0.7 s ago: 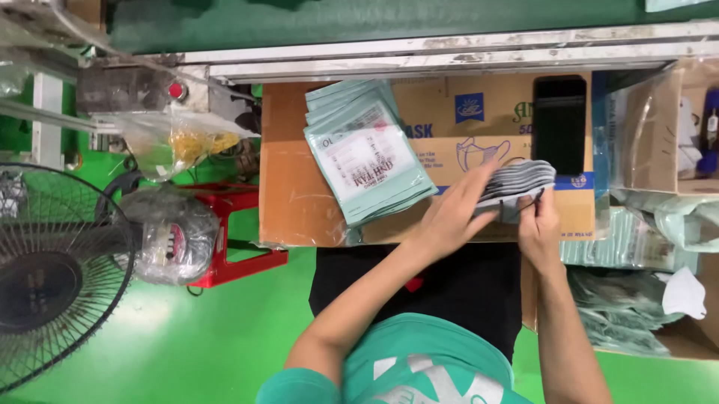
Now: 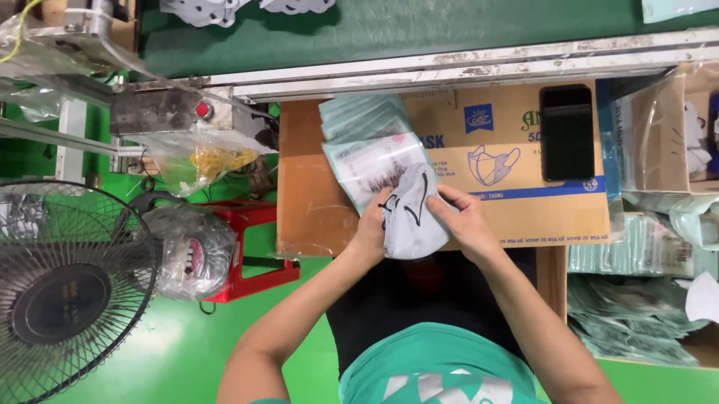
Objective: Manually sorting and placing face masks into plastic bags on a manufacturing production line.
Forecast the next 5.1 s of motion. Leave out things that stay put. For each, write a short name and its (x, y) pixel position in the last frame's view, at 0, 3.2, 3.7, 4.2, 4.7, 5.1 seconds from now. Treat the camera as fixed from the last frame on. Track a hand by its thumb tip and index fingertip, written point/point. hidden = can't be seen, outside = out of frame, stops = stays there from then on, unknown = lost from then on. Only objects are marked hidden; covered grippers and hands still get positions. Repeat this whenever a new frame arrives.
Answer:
stack of grey face masks: (413, 213) outside outside hidden hidden hidden
green printed plastic mask bag: (376, 171) outside stops
bundle of empty green plastic bags: hidden (570, 224) (471, 226) (385, 178) stops
stack of grey face masks: hidden hidden outside outside outside (504, 145)
right hand: (430, 202)/(421, 190) (465, 194)/(465, 187) (454, 232)/(451, 201) (578, 168)/(571, 164) (497, 187)/(496, 182) (520, 171)/(549, 113)

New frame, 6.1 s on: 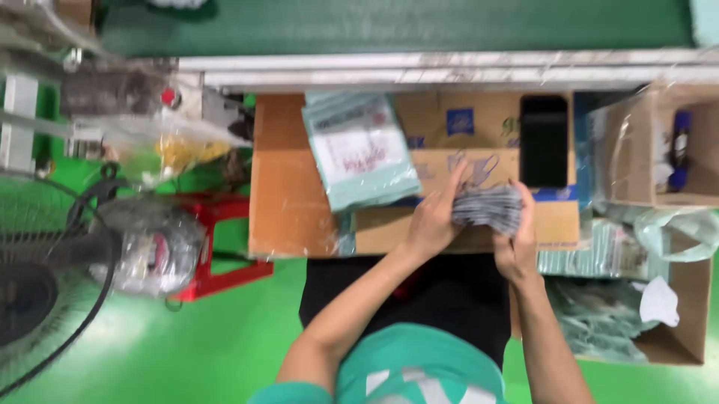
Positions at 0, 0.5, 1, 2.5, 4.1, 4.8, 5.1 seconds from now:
stack of grey face masks: (488, 209) (501, 180) (403, 199) (415, 181) hidden hidden hidden
green printed plastic mask bag: (359, 151) (360, 161) (352, 164) (414, 179) hidden hidden hidden
stack of grey face masks: hidden hidden outside outside outside (440, 62) (574, 175)
left hand: (471, 212)/(466, 159) (376, 200)/(377, 192) (378, 202)/(384, 187) (447, 242)/(454, 217) (365, 113)/(345, 73) (437, 100)/(453, 84) (409, 49)/(429, 15)
right hand: (495, 215)/(515, 181) (514, 188)/(515, 178) (417, 192)/(423, 171) (467, 206)/(470, 189) (681, 136)/(671, 135) (510, 145)/(546, 102) (541, 172)/(559, 154)

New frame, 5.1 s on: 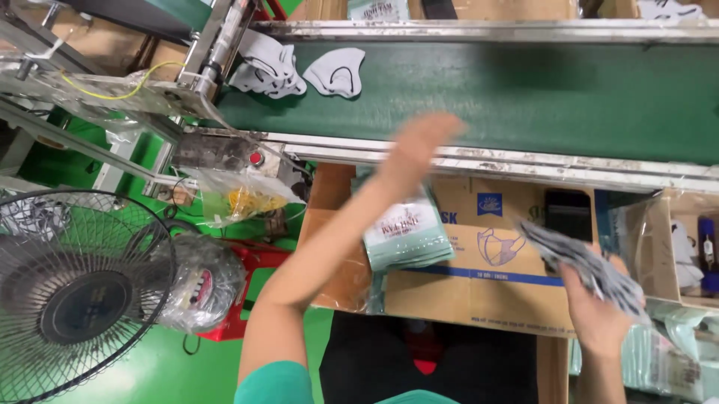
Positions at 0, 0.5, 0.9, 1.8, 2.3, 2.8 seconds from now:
stack of grey face masks: (584, 267) (539, 274) (542, 276) (521, 276) (445, 267) (439, 276)
single grey face mask: (335, 73) (392, 75) (535, 249) hidden hidden hidden
left hand: (442, 149)/(460, 128) (418, 97)/(419, 90) (521, 284)/(527, 229) (459, 281)/(459, 253) (403, 265)/(407, 257) (411, 254)/(413, 246)
right hand: (556, 262)/(572, 247) (537, 282)/(549, 263) (543, 288)/(585, 259) (540, 290)/(553, 268) (473, 262)/(469, 251) (445, 272)/(454, 262)

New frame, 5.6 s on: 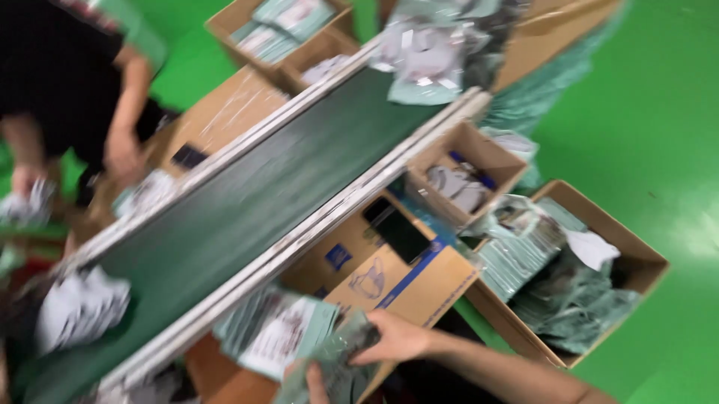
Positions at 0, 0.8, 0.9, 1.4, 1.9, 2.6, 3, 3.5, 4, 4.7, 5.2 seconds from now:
bundle of empty green plastic bags: (334, 365) (261, 359) (230, 381) stops
stack of grey face masks: (84, 309) (84, 309) (84, 309) (141, 271) (369, 305) (387, 309) (387, 299) (353, 321) (351, 335) (317, 325) (340, 343)
green printed plastic mask bag: hidden (280, 340) (259, 356) (259, 356) (259, 356) (259, 356) (259, 356) (265, 352) (263, 372) (287, 338) (320, 350)
right hand: (355, 347)/(350, 338) (313, 325)/(303, 292) (280, 314)/(261, 284) (150, 292)/(129, 296) (353, 333)/(326, 279) (379, 343)/(364, 280) (387, 303)/(380, 291) (351, 316)/(345, 307) (332, 345)/(328, 329) (352, 344)/(343, 339) (357, 335)/(349, 317)

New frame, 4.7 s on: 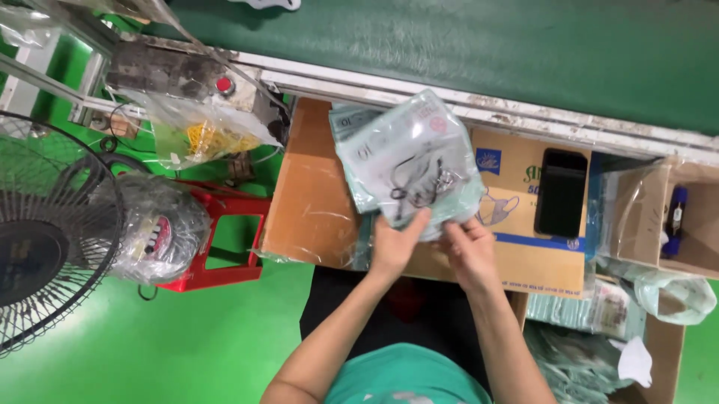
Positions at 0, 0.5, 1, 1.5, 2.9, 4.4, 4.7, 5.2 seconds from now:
stack of grey face masks: (425, 180) (439, 213) (458, 257) (461, 255) hidden hidden hidden hidden
green printed plastic mask bag: (413, 166) (471, 214) (464, 244) (467, 242) hidden hidden hidden hidden
stack of grey face masks: hidden hidden (364, 6) (364, 6) outside (500, 219) (492, 204) (435, 228)
green printed plastic mask bag: hidden (387, 156) (387, 156) (387, 156) (387, 156) (387, 156) (389, 163) (397, 168)
left hand: (421, 205)/(418, 195) (462, 242)/(466, 212) (431, 215)/(429, 212) (459, 229)/(455, 223) (352, 217)/(346, 195) (466, 228)/(459, 189) (406, 208)/(407, 199) (416, 205)/(420, 198)
right hand: (446, 224)/(441, 213) (484, 230)/(493, 212) (522, 214)/(524, 213) (492, 227)/(492, 220) (339, 24)/outside (511, 223)/(518, 203) (508, 201)/(504, 187) (443, 216)/(444, 206)

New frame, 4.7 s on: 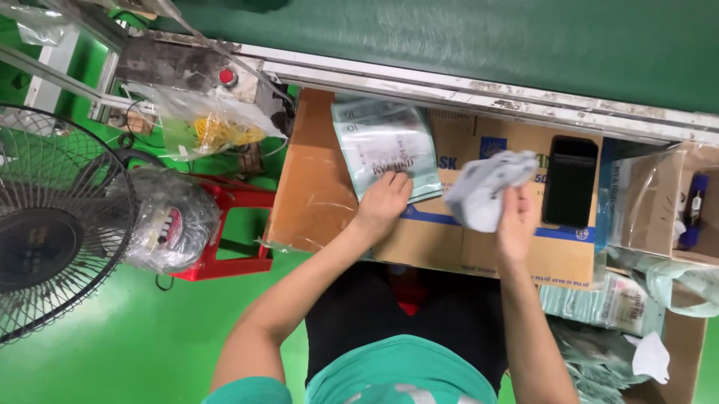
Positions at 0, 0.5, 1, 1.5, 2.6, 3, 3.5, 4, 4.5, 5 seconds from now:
stack of grey face masks: (490, 189) (432, 213) (446, 183) (445, 156) (464, 265) (464, 282) (451, 283) (446, 263) outside hidden
green printed plastic mask bag: (388, 151) (393, 153) (441, 177) (440, 150) (464, 246) (463, 266) (457, 266) (444, 255) outside outside
left hand: (404, 195)/(405, 187) (412, 189)/(415, 182) (419, 195)/(408, 173) (459, 219)/(455, 205) (426, 240)/(425, 227) (436, 241)/(430, 243) (443, 248)/(440, 246) (434, 229)/(436, 226) (464, 269)/(468, 256) (461, 254)/(464, 237)
right hand: (507, 187)/(503, 173) (442, 203)/(443, 193) (464, 190)/(470, 176) (466, 201)/(460, 192) (506, 225)/(509, 215) (505, 228)/(503, 229) (470, 243)/(469, 235) (465, 256)/(460, 239) (660, 165)/(655, 158) (469, 203)/(466, 198)

